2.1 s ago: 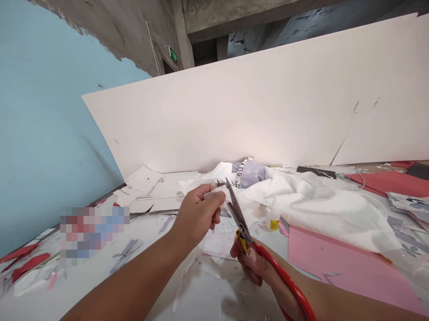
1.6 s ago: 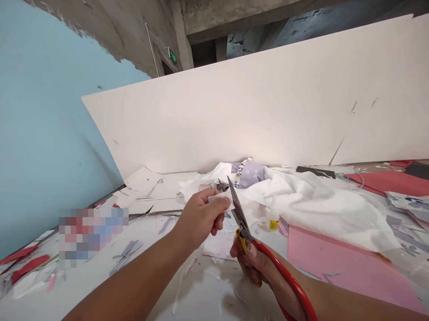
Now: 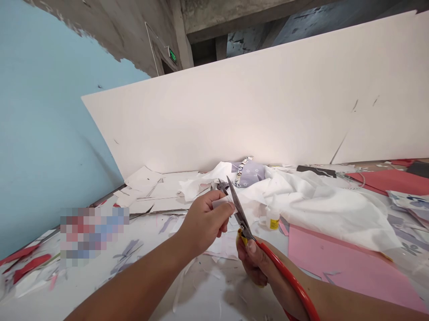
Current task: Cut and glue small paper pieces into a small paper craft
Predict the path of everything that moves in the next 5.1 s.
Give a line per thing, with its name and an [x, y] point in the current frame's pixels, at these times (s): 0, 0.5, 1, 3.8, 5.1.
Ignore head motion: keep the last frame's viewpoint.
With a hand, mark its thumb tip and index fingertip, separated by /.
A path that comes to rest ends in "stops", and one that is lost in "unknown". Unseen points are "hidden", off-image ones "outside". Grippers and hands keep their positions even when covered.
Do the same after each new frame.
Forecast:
red and yellow handled scissors: [246, 232] [247, 232] [245, 235] [248, 235] [253, 218]
left hand: [231, 206]/[226, 216] [231, 204]/[225, 216] [225, 200]/[218, 212] [232, 208]/[225, 219] [220, 204]/[219, 214]
right hand: [247, 239]/[245, 264] [245, 237]/[258, 269] [251, 245]/[237, 265] [248, 240]/[258, 275] [244, 221]/[260, 247]

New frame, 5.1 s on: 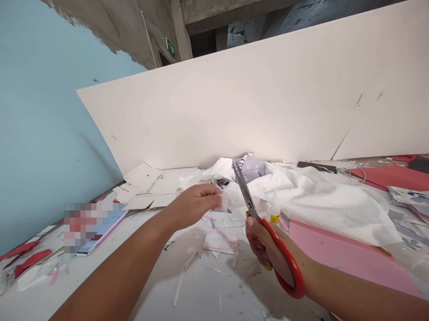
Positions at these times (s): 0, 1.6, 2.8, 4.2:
red and yellow handled scissors: [254, 214] [239, 220] [241, 213] [247, 231]
small white paper piece: [222, 202] [204, 211] hidden hidden
small pale pink paper sheet: [221, 239] [221, 239] [220, 223] [216, 243]
left hand: [220, 200]/[220, 209] [201, 220]/[205, 214] [204, 224]/[204, 218] [208, 232]/[205, 238]
right hand: [245, 217]/[261, 242] [248, 249]/[252, 240] [246, 238]/[249, 232] [260, 250]/[246, 229]

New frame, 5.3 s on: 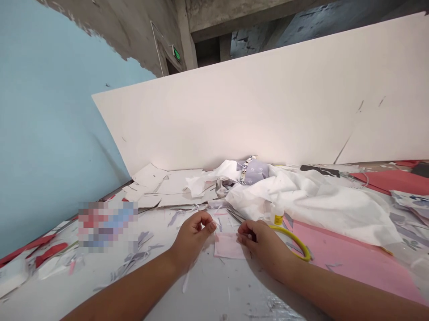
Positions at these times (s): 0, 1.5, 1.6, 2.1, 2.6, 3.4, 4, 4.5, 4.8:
small glue bottle with yellow label: [278, 217] [278, 217] [278, 217] [278, 217] [280, 208] [253, 218] [249, 216] stops
small pale pink paper sheet: [229, 245] [230, 255] [230, 255] [232, 246] stops
left hand: [216, 222]/[211, 228] [223, 252]/[223, 245] [222, 252]/[223, 247] [225, 239]/[218, 238] [219, 227]/[212, 229] [223, 244]/[219, 238] [219, 234]/[215, 230] [221, 244]/[223, 233] [211, 234]/[217, 234]
right hand: [243, 235]/[242, 239] [237, 245]/[236, 245] [238, 245]/[234, 246] [263, 219]/[261, 197] [279, 214]/[281, 208] [252, 224]/[253, 207] [248, 217]/[249, 206] [246, 212]/[247, 210] [246, 209]/[245, 208]

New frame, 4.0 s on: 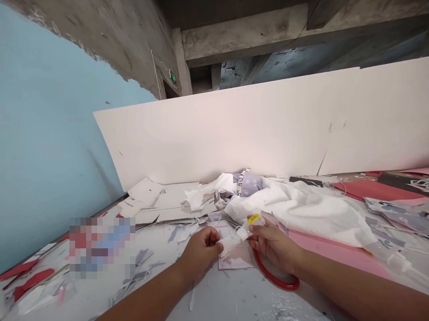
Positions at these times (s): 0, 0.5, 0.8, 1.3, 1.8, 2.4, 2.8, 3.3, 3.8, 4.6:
small glue bottle with yellow label: [250, 225] [247, 226] [248, 224] [230, 222] stops
left hand: [222, 246]/[218, 242] [225, 256]/[225, 245] [214, 246]/[220, 246] [213, 244]/[223, 240] [215, 248]/[227, 234] [215, 249]/[227, 234] [214, 249]/[226, 236] [215, 249]/[228, 238] [211, 248]/[219, 251] [213, 250]/[222, 256]
right hand: [248, 226]/[248, 216] [247, 221]/[247, 220] [246, 218]/[245, 218] [228, 216]/[227, 221] [229, 217]/[229, 223] stops

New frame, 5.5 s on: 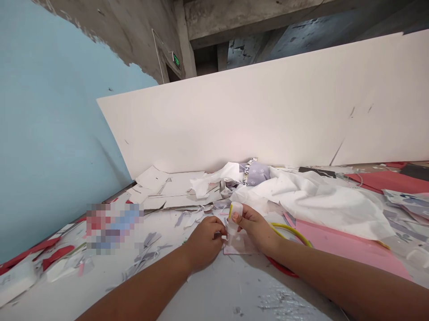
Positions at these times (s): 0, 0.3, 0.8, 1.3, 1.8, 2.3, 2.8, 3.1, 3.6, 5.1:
left hand: [218, 240]/[227, 242] [218, 238]/[228, 241] [221, 238]/[226, 242] [224, 240]/[226, 240] [223, 239]/[227, 240] [224, 238]/[227, 240] [224, 238]/[226, 240] [224, 238]/[228, 240] [224, 239]/[227, 240] [224, 247]/[227, 237]
right hand: [232, 212]/[233, 218] [233, 210]/[236, 217] [236, 209]/[239, 217] [237, 208]/[242, 215] [239, 208]/[243, 215] [236, 210]/[240, 217] stops

